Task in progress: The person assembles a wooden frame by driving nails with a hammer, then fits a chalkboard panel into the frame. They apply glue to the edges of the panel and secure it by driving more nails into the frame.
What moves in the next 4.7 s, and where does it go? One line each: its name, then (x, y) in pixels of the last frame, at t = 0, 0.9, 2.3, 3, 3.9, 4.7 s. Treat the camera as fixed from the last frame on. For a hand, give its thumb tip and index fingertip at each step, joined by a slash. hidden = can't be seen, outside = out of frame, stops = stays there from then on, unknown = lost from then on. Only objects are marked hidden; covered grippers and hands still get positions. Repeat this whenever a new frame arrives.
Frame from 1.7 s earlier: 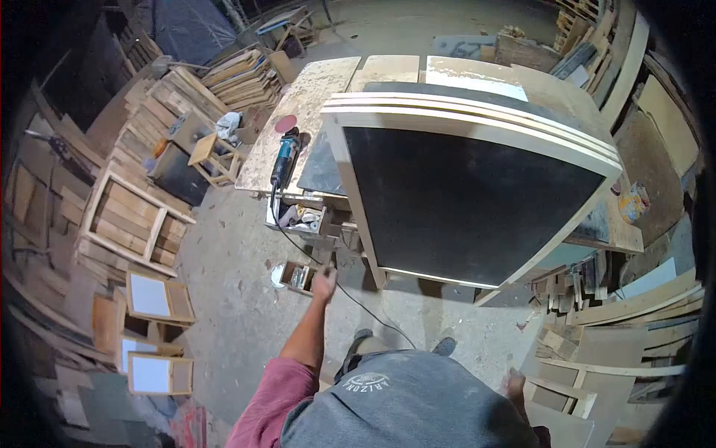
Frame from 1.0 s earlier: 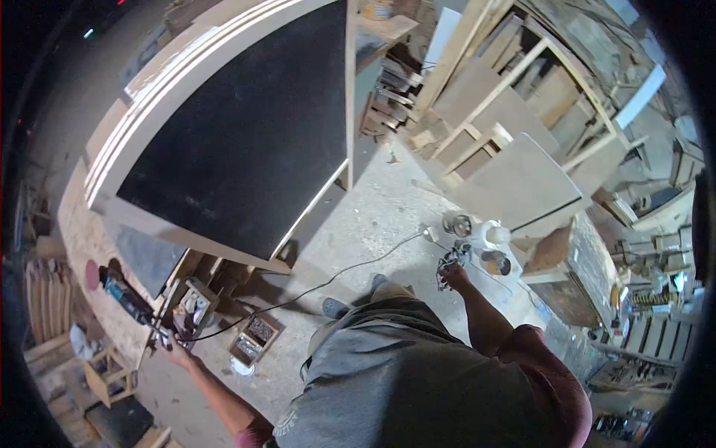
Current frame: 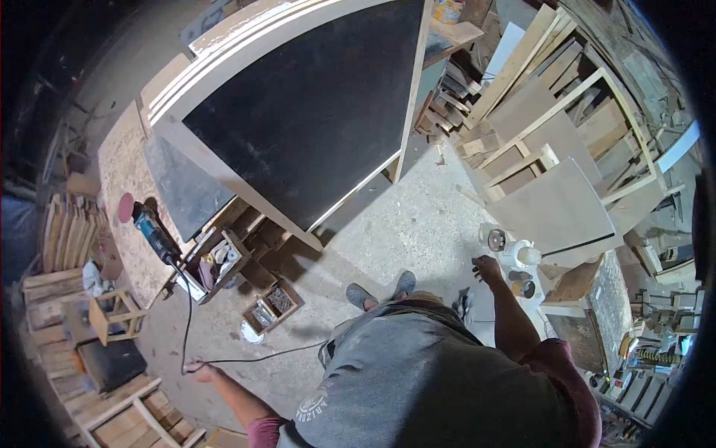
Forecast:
black power cord of the sander: (268, 356) (374, 287) hidden hidden (333, 248) (333, 248)
left hand: (182, 364)/(188, 359) (354, 277)/(351, 279) (542, 248)/(536, 246) (585, 326)/(581, 323) (550, 429)/(547, 425) unknown
right hand: (473, 260)/(474, 265) (491, 368)/(487, 371) (484, 382)/(479, 383) (614, 376)/(609, 377) (592, 427)/(593, 427) outside

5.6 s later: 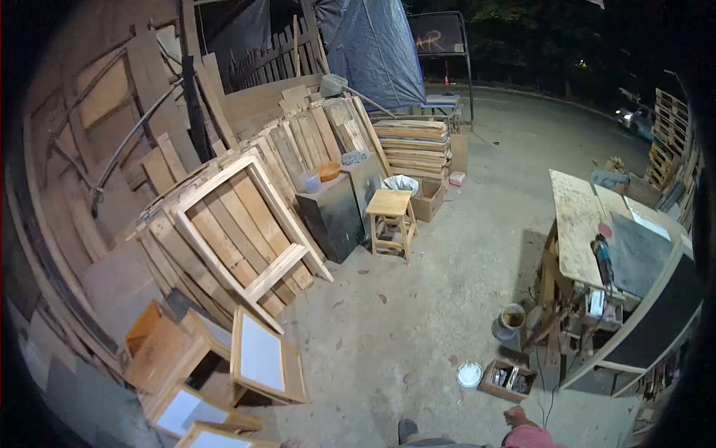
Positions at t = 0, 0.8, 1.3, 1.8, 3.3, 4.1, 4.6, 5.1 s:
pale wooden frame with legs: (248, 233) (248, 233) (248, 233) (248, 233) (254, 239) (260, 246) (251, 237) (249, 230)
left hand: (304, 437)/(302, 441) (270, 301)/(271, 307) (231, 218)/(227, 217) (214, 186)/(207, 179) (184, 209)/(183, 211) (191, 225)/(196, 230) (209, 225)/(212, 232) (245, 192)/(243, 194)
right hand: (500, 413)/(503, 417) (384, 292)/(386, 298) (341, 241)/(343, 246) (268, 171)/(270, 173) (272, 158)/(275, 158) (277, 169)/(280, 170) (288, 171)/(287, 178) (292, 154)/(289, 160)

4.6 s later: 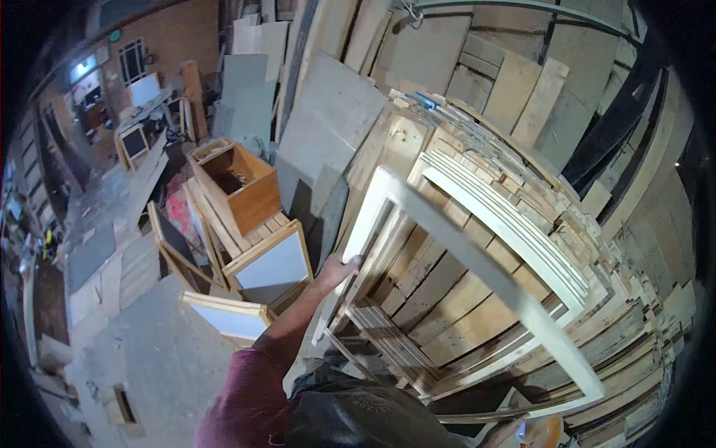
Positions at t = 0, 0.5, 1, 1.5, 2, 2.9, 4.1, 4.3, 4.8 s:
pale wooden frame with legs: (442, 308) (433, 318) (253, 291) (99, 375) (64, 367) (63, 352) (36, 214) (28, 208) (31, 222)
left hand: (359, 259)/(357, 264) (317, 410)/(307, 402) outside unknown
right hand: (528, 413)/(516, 407) (563, 420)/(554, 411) (494, 422)/(472, 411) unknown

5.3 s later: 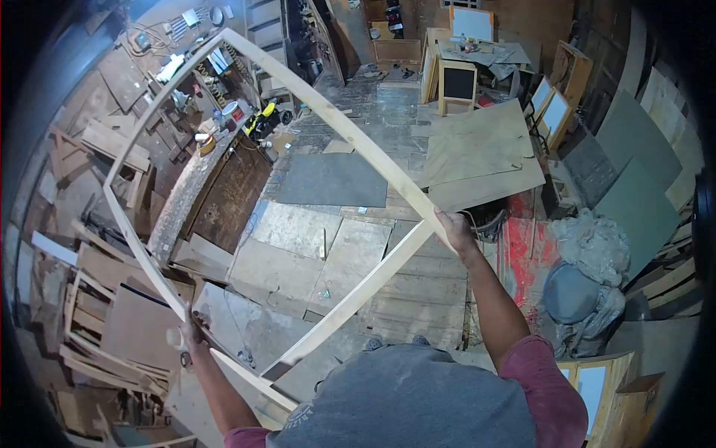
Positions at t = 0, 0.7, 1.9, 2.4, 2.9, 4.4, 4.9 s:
pale wooden frame with legs: (263, 202) (250, 230) (234, 247) (228, 252) (229, 216) (218, 115) (180, 133)
left hand: (187, 302)/(195, 313) (206, 339)/(212, 351) (208, 346)/(217, 353) (149, 336)/(174, 324) (134, 303)/(146, 305) (214, 182)/(215, 185) (174, 172)/(180, 172)
right hand: (435, 210)/(433, 225) (420, 257)/(421, 255) (438, 265)/(438, 262) (432, 237)/(433, 239) (432, 201)/(430, 212) (262, 115)/(262, 119) (216, 122)/(213, 130)

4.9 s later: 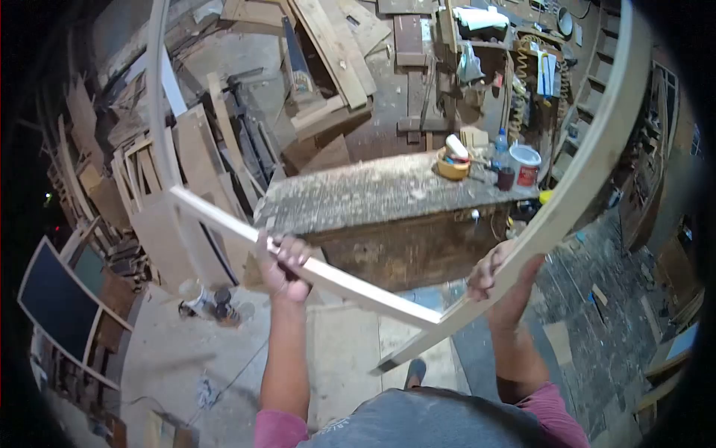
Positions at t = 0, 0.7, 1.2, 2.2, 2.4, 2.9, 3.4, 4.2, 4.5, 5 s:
pale wooden frame with legs: (380, 123) (311, 99) (329, 105) (329, 124) (330, 125) (326, 124) (325, 118) (323, 112) stops
claw hammer with red handle: (479, 164) (479, 164) (478, 172) (458, 187) (432, 206) (423, 209) (348, 209) (348, 186) (352, 213) (356, 198)
small wooden block: (418, 194) (418, 194) (418, 194) (418, 194) (418, 194) (398, 186) (335, 187) (323, 155) stops
left hand: (259, 233)/(274, 248) (273, 147)/(275, 154) (309, 143)/(307, 144) (312, 154)/(312, 156) (314, 155)/(312, 156) (316, 150)/(315, 153) (317, 151)/(314, 156) (306, 143)/(315, 153) stops
right hand: (541, 251)/(498, 258) (377, 144)/(380, 148) (438, 146)/(441, 145) (430, 163)/(434, 163) (410, 179)/(416, 178) (401, 186)/(403, 183) (343, 189)/(342, 187) (338, 156)/(337, 161) (346, 178)/(346, 184) (344, 167)/(341, 172)

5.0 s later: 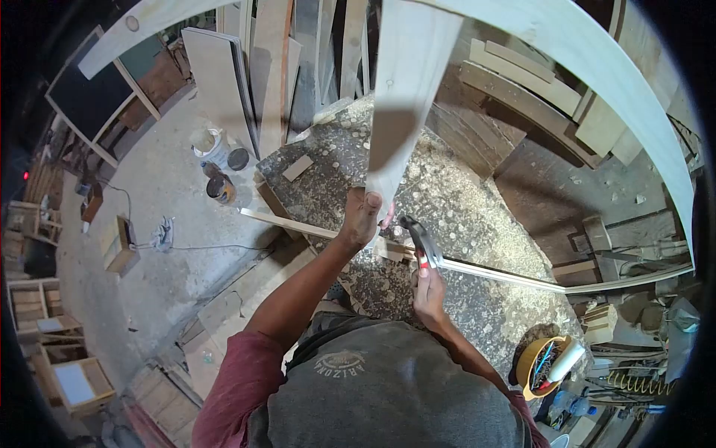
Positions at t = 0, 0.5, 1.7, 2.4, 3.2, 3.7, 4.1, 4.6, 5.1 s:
pale wooden frame with legs: (520, 151) (521, 150) (477, 178) (495, 155) (484, 143) (591, 205) (602, 227) (590, 200) hidden
claw hammer with red handle: (423, 258) (407, 257) (515, 315) (523, 303) (533, 301) (533, 302) (534, 300) (549, 315) (573, 325)
small wooden block: (388, 250) (388, 250) (530, 307) (541, 293) stops
left hand: (370, 195)/(393, 207) (368, 197)/(389, 210) (227, 147)/(246, 143) (266, 130)/(261, 135) (301, 171)/(266, 170) (663, 240)/(651, 237) (654, 252)/(635, 278) (656, 251)/(635, 276) unknown
right hand: (420, 268)/(413, 258) (394, 271)/(407, 259) (511, 300)/(507, 305) (526, 294)/(519, 290) (535, 305)/(530, 304) (536, 305)/(531, 303) (536, 304)/(530, 306) (544, 332)/(539, 334) (560, 333)/(556, 332)

